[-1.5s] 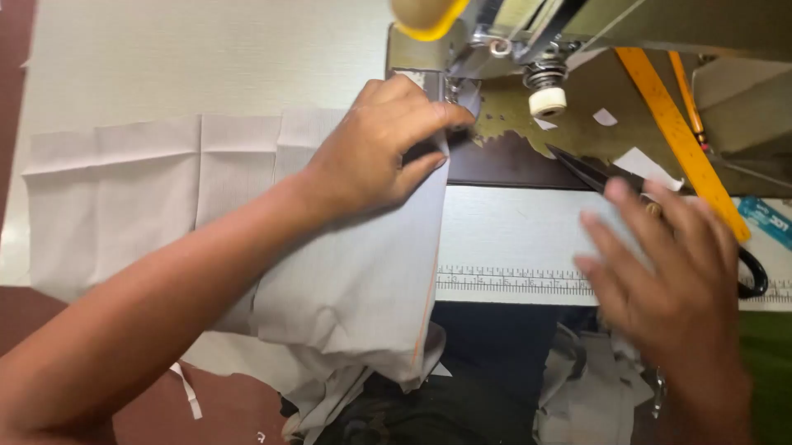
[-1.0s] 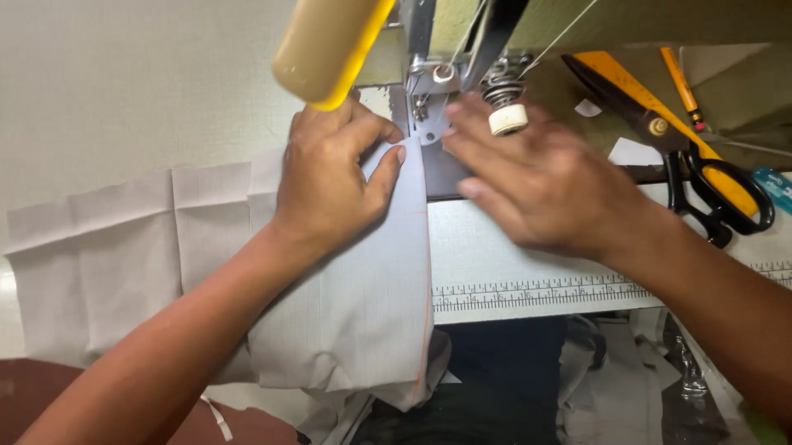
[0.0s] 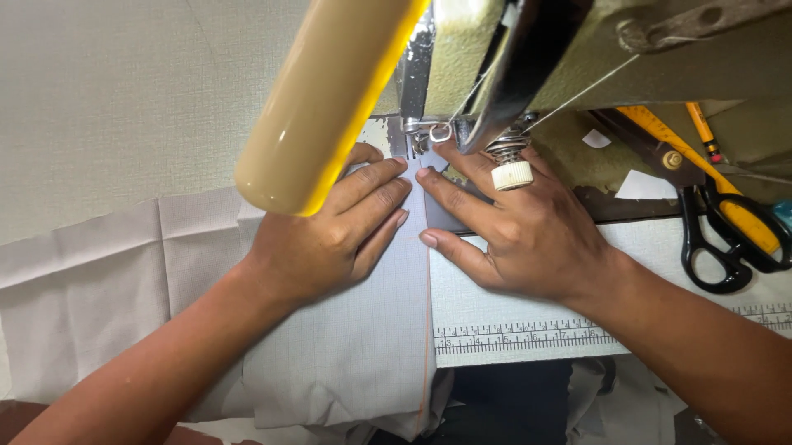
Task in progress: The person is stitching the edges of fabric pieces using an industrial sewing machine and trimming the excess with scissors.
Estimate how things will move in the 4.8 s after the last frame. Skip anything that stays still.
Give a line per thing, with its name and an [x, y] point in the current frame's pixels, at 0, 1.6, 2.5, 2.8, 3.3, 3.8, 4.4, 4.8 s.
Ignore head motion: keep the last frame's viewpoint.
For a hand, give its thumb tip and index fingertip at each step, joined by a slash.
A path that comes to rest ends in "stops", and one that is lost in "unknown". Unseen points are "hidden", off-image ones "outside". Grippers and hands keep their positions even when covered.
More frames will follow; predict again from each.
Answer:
light grey fabric piece: [303, 321] [306, 333] [299, 331] [256, 320] [315, 291] [295, 326] [306, 308] [303, 291]
left hand: [404, 206]/[406, 183] [415, 205]/[424, 187] [415, 205]/[430, 189] [426, 274]/[444, 260] [425, 340]/[435, 297] [415, 251]/[431, 224] [405, 230]/[413, 198] [405, 200]/[405, 157]
right hand: [422, 235]/[422, 173] [432, 228]/[443, 136] [785, 234]/outside [669, 349]/[658, 346] [458, 406]/[501, 332] [449, 412]/[459, 362] [451, 373]/[441, 355] [450, 357]/[441, 328]

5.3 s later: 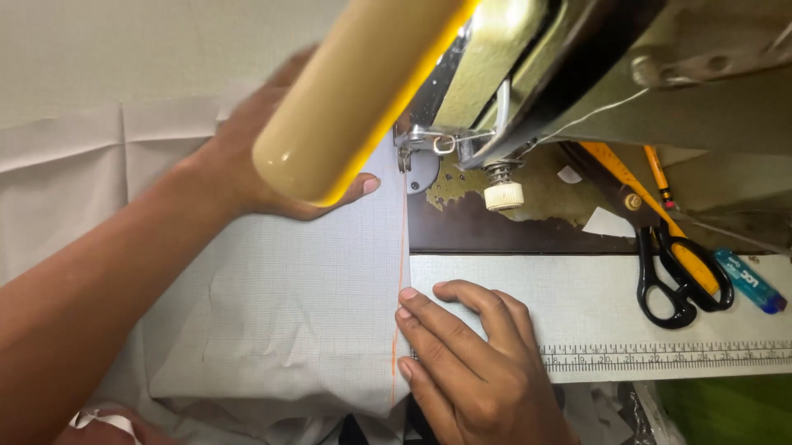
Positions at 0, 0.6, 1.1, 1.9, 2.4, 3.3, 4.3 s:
light grey fabric piece: [254, 266] [221, 307] [298, 262] [300, 257] [254, 292] [245, 238] [220, 209]
left hand: [369, 181]/[392, 115] [299, 258]/[301, 184] [253, 366]/[250, 286] [242, 365]/[232, 274] [365, 203]/[362, 178] [341, 171]/[369, 128] [353, 139]/[404, 72]
right hand: [406, 351]/[403, 315] outside/[449, 428] [425, 420]/[428, 416] [427, 408]/[445, 386] outside/[428, 401] [409, 389]/[405, 356] [405, 335]/[403, 292]

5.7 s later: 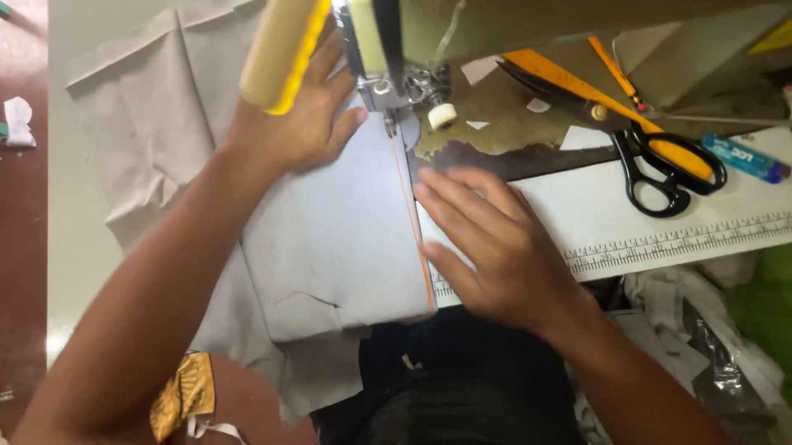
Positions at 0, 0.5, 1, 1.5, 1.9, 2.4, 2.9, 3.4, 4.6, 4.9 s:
light grey fabric piece: [278, 198] [300, 171] [307, 180] [308, 196] [305, 192] [259, 249] [263, 214] [267, 194] [263, 196] [245, 149]
left hand: [358, 119]/[369, 67] [344, 271]/[331, 205] [342, 281]/[330, 208] [341, 281]/[331, 212] [338, 286]/[328, 214] [363, 185]/[345, 170] [369, 162]/[366, 134] [368, 145]/[351, 117] [370, 148]/[365, 96] [375, 171]/[367, 126]
right hand: [429, 252]/[427, 205] [424, 338]/[468, 277] [397, 343]/[439, 285] [418, 332]/[433, 303] [418, 334]/[428, 303] [410, 365]/[414, 319] [408, 333]/[412, 290] [404, 316]/[403, 258] [402, 278]/[395, 204] [405, 268]/[395, 197]

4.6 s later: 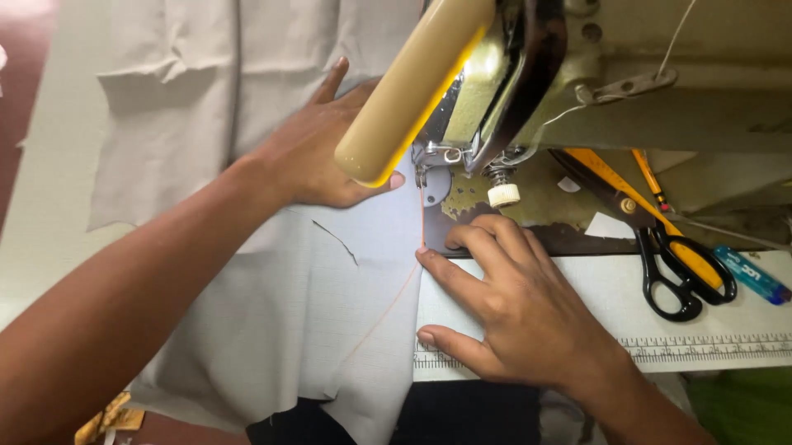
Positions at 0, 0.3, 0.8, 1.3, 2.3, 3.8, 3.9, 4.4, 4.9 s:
light grey fabric piece: [278, 222] [269, 168] [256, 144] [253, 177] [231, 171] [269, 195] [273, 189] [265, 208] [269, 221]
left hand: [401, 190]/[404, 136] [402, 216]/[401, 167] [399, 187]/[408, 135] [386, 197]/[390, 166] [385, 221]/[402, 200] [402, 217]/[410, 210] [394, 210]/[406, 211] [379, 216]/[397, 204] [405, 218]/[395, 225]
right hand: [417, 341]/[423, 258] [420, 329]/[422, 250] [422, 296]/[420, 218] [393, 308]/[401, 241] [438, 235]/[423, 208] [439, 248]/[429, 206] [442, 249]/[432, 205] [434, 251]/[424, 202] [430, 249]/[422, 210]

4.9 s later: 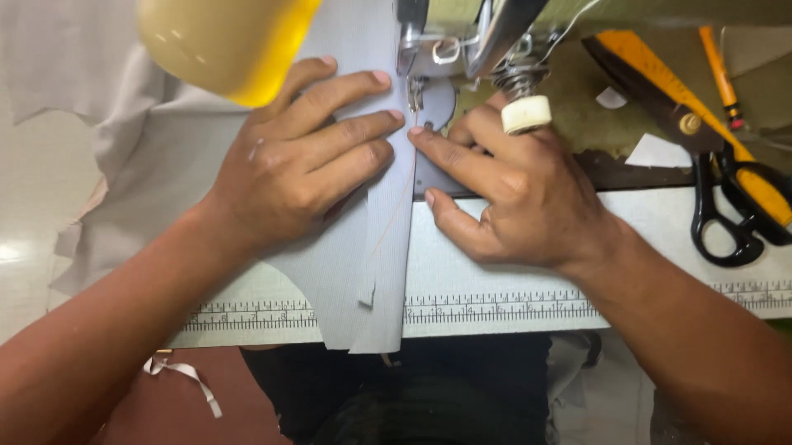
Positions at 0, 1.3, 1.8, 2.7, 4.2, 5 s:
light grey fabric piece: [204, 155] [208, 134] [206, 99] [202, 142] [197, 178] [197, 108]
left hand: [388, 144]/[378, 153] [413, 124]/[407, 138] [402, 120]/[406, 127] [402, 142]/[392, 153] [399, 143]/[403, 145] [407, 144]/[414, 123]
right hand: [426, 184]/[414, 132] [445, 184]/[428, 132] [444, 188]/[429, 121] [438, 190]/[422, 142] [448, 192]/[428, 146] [451, 181]/[432, 122]

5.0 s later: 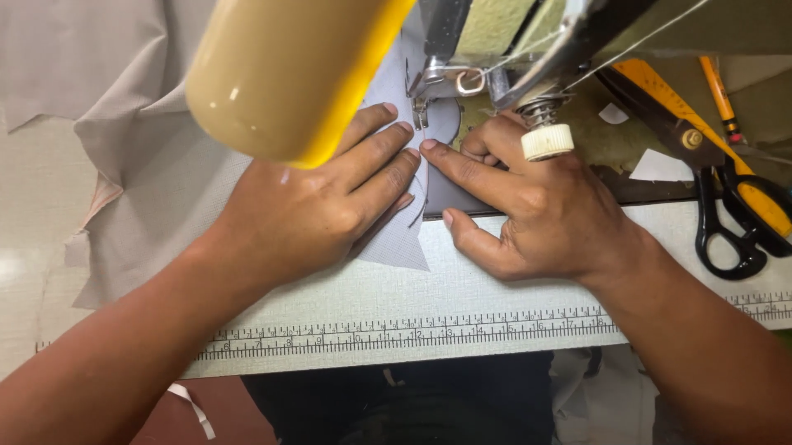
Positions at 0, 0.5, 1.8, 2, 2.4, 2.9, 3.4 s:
light grey fabric piece: [186, 142] [185, 165] [195, 123] [196, 125] [189, 113] [193, 86] [187, 75]
left hand: [403, 172]/[409, 150] [402, 187]/[404, 154] [381, 144]/[386, 154] [391, 153]/[389, 154] [398, 177]/[389, 161] [390, 174]/[371, 173] [385, 177]/[387, 142]
right hand: [447, 207]/[427, 149] [443, 214]/[425, 169] [439, 217]/[415, 176] [441, 220]/[417, 178] [430, 225]/[412, 169] [437, 217]/[421, 169] [437, 209]/[421, 156]

